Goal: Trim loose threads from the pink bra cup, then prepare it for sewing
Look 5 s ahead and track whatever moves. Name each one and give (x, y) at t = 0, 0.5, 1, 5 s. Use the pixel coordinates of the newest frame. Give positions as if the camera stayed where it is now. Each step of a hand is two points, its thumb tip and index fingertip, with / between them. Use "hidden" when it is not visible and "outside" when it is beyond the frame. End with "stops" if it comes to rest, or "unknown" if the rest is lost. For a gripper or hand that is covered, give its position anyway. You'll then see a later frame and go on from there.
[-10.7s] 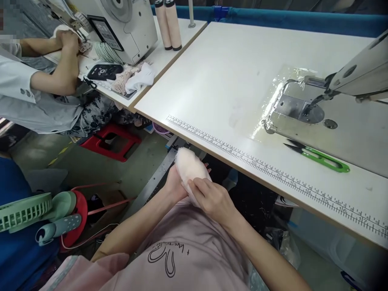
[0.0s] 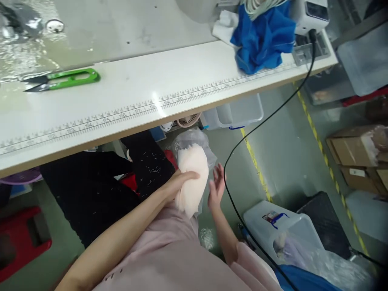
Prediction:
stack of pale pink bra cup fabric: (192, 178) (198, 197) (173, 156) hidden
clear plastic bag: (195, 145) (212, 164) (206, 180) hidden
left hand: (200, 177)/(202, 175) (204, 208)/(205, 191) (177, 155)/(171, 144) unknown
right hand: (212, 179)/(220, 166) (244, 185)/(239, 184) (233, 186)/(242, 172) unknown

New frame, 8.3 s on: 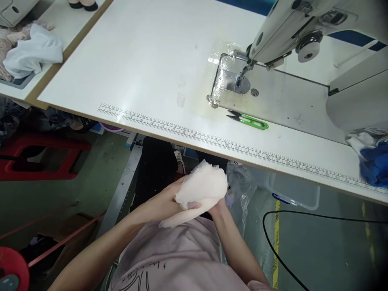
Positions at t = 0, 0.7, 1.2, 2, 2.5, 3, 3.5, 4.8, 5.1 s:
stack of pale pink bra cup fabric: (200, 191) (182, 174) (185, 173) (181, 166) (175, 162) (176, 166) (180, 169) stops
green thread snips: (249, 120) (249, 120) (249, 120) (249, 120) (246, 117) (247, 144) (221, 173) (212, 168) (210, 170)
left hand: (200, 204)/(204, 190) (158, 181)/(169, 176) (156, 174)/(169, 168) (150, 165)/(163, 154) (148, 169)/(161, 156) (149, 172)/(163, 159) (153, 174)/(166, 162) (153, 177)/(169, 164) (155, 177)/(169, 165)

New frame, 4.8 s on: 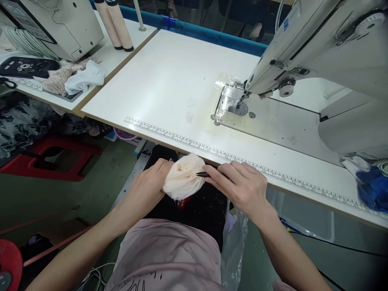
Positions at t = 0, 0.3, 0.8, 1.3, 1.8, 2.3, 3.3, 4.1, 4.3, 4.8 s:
green thread snips: (212, 175) (210, 177) (210, 178) (218, 173) (231, 167) (233, 185) (193, 201) (194, 189) (196, 187) (196, 183)
left hand: (160, 180)/(175, 170) (161, 181)/(175, 171) (162, 181)/(175, 172) (163, 179)/(175, 172) (166, 179)/(176, 171) (170, 180)/(176, 177) (173, 179)/(172, 180) (175, 181)/(174, 179) stops
right hand: (206, 176)/(206, 169) (205, 177)/(204, 169) (204, 178)/(203, 170) (215, 174)/(212, 165) (227, 170)/(222, 155) (214, 174)/(213, 176) (189, 198)/(188, 187) (191, 189)/(192, 176) (191, 187)/(189, 176) (191, 183)/(189, 172)

